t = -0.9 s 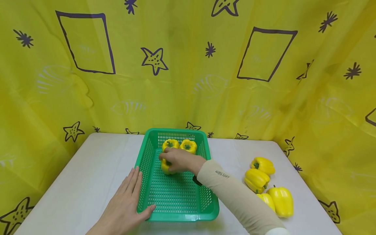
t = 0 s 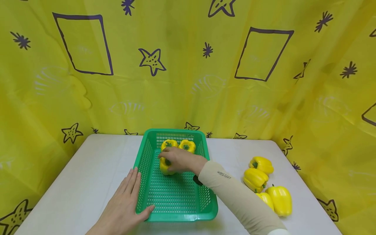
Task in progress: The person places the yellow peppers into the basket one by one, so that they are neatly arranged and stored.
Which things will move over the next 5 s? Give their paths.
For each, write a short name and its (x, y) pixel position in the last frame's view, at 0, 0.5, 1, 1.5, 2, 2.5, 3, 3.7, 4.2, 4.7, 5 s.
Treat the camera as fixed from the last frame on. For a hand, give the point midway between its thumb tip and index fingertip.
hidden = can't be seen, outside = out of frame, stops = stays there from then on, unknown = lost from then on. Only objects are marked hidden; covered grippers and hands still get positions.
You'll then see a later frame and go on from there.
right hand: (165, 164) (173, 159) (186, 156) (198, 156) (208, 156) (221, 159) (237, 165) (250, 176) (249, 178) (248, 179) (255, 177)

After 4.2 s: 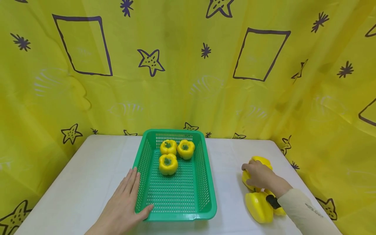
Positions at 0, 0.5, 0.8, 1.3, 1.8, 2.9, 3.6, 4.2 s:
yellow bell pepper: (251, 181) (250, 181) (252, 179) (251, 179) (245, 175) (241, 174) (237, 169) (233, 162)
right hand: (248, 178) (247, 178) (254, 177) (253, 177) (244, 173) (240, 173) (237, 167) (234, 162)

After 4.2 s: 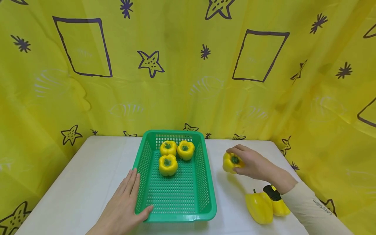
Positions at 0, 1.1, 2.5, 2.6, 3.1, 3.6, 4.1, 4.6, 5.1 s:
yellow bell pepper: (233, 163) (220, 151) (195, 155) (194, 155) (189, 159) (187, 163) stops
right hand: (233, 162) (221, 151) (196, 154) (195, 155) (189, 159) (187, 162) (187, 165) (188, 163) (199, 158)

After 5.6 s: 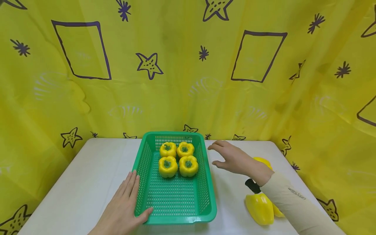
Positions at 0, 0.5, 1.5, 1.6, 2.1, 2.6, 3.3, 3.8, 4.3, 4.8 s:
yellow bell pepper: (263, 164) (263, 164) (263, 164) (263, 164) (254, 168) (253, 168) (255, 168) (255, 168) (252, 169) (252, 171)
right hand: (214, 156) (230, 155) (250, 161) (251, 163) (254, 168) (254, 168) (257, 168) (256, 165) stops

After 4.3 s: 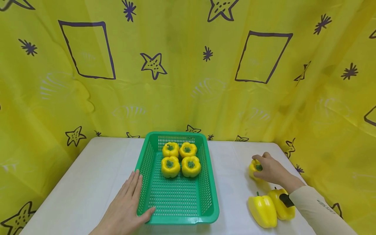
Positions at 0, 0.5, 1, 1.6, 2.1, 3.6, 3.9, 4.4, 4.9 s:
yellow bell pepper: (257, 170) (257, 172) (255, 173) (251, 168) (246, 163) (217, 155) (208, 157) (193, 165) (183, 173)
right hand: (256, 167) (257, 168) (254, 171) (250, 166) (246, 164) (217, 158) (207, 161) (191, 170) (181, 178)

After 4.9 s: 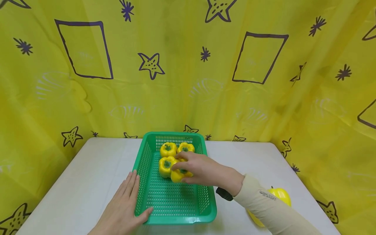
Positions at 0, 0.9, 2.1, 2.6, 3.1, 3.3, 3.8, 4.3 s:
yellow bell pepper: (182, 172) (169, 185) stops
right hand: (179, 178) (168, 191) (165, 190) (170, 185) (184, 180) (190, 178) (204, 175) (217, 177)

